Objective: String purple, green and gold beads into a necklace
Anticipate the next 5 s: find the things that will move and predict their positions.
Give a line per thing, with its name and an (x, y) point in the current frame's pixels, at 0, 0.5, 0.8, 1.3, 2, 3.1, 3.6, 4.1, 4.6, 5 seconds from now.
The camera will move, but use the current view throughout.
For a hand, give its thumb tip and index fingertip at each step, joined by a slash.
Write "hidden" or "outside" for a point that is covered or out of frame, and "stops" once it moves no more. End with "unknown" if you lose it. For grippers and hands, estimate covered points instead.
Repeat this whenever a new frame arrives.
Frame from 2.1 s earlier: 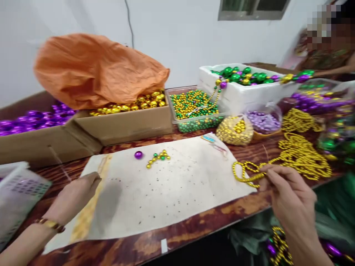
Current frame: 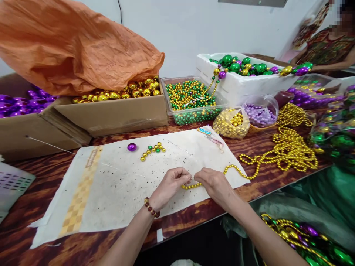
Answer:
white thread: (108, 167) (111, 167) (111, 168) (110, 169) (112, 168) (111, 170) (110, 170) (110, 169) (105, 172) (107, 174)
left hand: (191, 175)/(192, 181) (193, 175)/(194, 174) (191, 176)/(193, 176) (192, 176)/(192, 178) (188, 175)/(191, 179) (192, 180)/(197, 182) (191, 177)/(194, 182) (194, 181)/(194, 189) (179, 177)/(182, 178) (173, 171)/(175, 172)
right hand: (197, 177)/(193, 183) (202, 171)/(197, 170) (196, 173)/(191, 172) (194, 180)/(187, 175) (195, 174)/(193, 178) (195, 176)/(193, 179) (195, 178)/(194, 179) (207, 168)/(204, 172) (192, 172)/(188, 172) (176, 183)/(171, 187)

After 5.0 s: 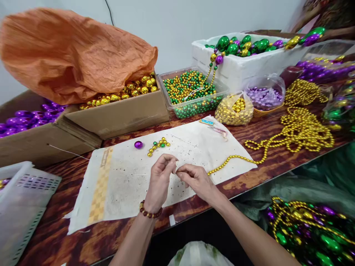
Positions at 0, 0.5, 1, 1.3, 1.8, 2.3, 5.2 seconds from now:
long gold bead strand: (266, 150) (269, 149) (268, 150) (264, 153) (262, 153) (247, 165) hidden
short gold bead strand: hidden hidden hidden hidden hidden (158, 195) (132, 253)
white thread: (116, 168) (109, 165) (100, 162) (94, 163) (90, 163) (74, 164) (81, 168)
left hand: (176, 161)/(178, 162) (177, 171)/(179, 175) (177, 180)/(176, 187) (171, 182)/(172, 191) (169, 187)/(168, 193) (110, 199)/(112, 202) outside
right hand: (181, 172)/(177, 176) (181, 179)/(181, 178) (184, 183)/(181, 180) (182, 186)/(180, 181) (180, 191)/(176, 184) (205, 191)/(202, 189) unknown

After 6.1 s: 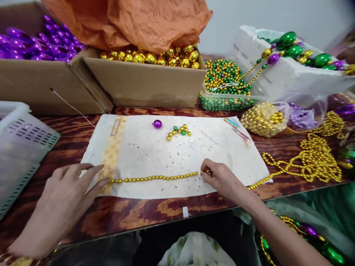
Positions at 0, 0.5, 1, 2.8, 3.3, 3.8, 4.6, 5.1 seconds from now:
long gold bead strand: (283, 170) (295, 164) (291, 161) (306, 158) stops
short gold bead strand: (153, 178) (151, 178) (159, 175) hidden (58, 154) stops
white thread: (89, 123) (104, 118) (96, 130) (164, 126) (215, 121) (172, 140) (158, 153) (161, 162)
pink thread snips: (241, 134) (241, 134) (241, 134) (241, 134) (242, 132) (242, 130) (288, 116) (255, 134)
left hand: (110, 179)/(104, 168) (221, 167)/(219, 174) (184, 153)/(180, 165) unknown
right hand: (207, 173)/(205, 174) (242, 163)/(237, 165) (246, 140)/(244, 143) (286, 114)/(282, 115) (258, 117)/(250, 126) (243, 131)/(244, 127) (289, 119)/(281, 119) (257, 136)/(254, 139)

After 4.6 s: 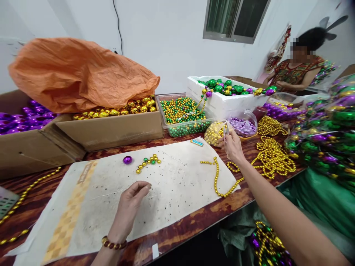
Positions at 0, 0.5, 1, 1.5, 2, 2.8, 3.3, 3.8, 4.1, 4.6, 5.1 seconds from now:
white thread: (105, 190) (107, 193) (107, 195) (106, 197) (106, 203) (71, 215) (93, 212) stops
pink thread snips: (226, 132) (208, 151) (195, 166) (188, 169) (148, 196) (187, 154) (197, 151) (201, 154) stops
left hand: (150, 187)/(151, 188) (151, 188)/(151, 188) (149, 186)/(149, 187) (144, 187)/(145, 189) (135, 191)/(134, 189) (98, 205)/(100, 201) unknown
right hand: (225, 135)/(222, 135) (209, 152)/(209, 155) (199, 168)/(196, 166) (191, 171)/(190, 170) (153, 199)/(151, 193) (188, 158)/(188, 152) (198, 152)/(197, 150) (174, 182)/(170, 183) (148, 219)/(142, 229) (150, 233)/(149, 232) (158, 256)/(153, 241)

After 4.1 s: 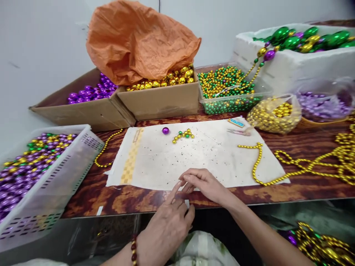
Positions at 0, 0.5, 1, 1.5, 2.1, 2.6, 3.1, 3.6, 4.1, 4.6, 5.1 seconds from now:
left hand: (192, 217)/(197, 207) (200, 218)/(205, 212) (196, 225)/(204, 212) (188, 232)/(194, 218) (193, 220)/(199, 206) (195, 221)/(201, 205) (208, 237)/(217, 220) (192, 187)/(193, 163) (186, 196)/(188, 171) (177, 203)/(178, 173) (172, 216)/(162, 184)
right hand: (185, 176)/(180, 182) (188, 187)/(186, 186) (195, 205)/(191, 193) (194, 202)/(192, 199) (194, 189)/(190, 184) (199, 182)/(193, 182) (206, 183)/(199, 181) (207, 201)/(198, 200) (195, 211)/(186, 215) (188, 220)/(181, 219) (185, 229)/(177, 234)

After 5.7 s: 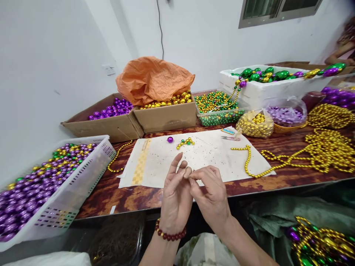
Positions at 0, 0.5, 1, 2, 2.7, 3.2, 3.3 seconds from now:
white thread: (151, 166) (151, 166) (151, 166) (151, 166) (151, 166) (158, 163) (158, 163)
left hand: (185, 171)/(181, 155) (186, 171)/(180, 155) (188, 172)/(190, 159) (192, 167)/(195, 158) (199, 162)/(201, 160) (205, 172)/(211, 177) (202, 170)/(208, 174)
right hand: (193, 178)/(189, 182) (195, 178)/(189, 182) (198, 175)/(193, 174) (202, 166)/(198, 162) (211, 146)/(209, 148) (181, 162)/(180, 163) (181, 162)/(181, 163)

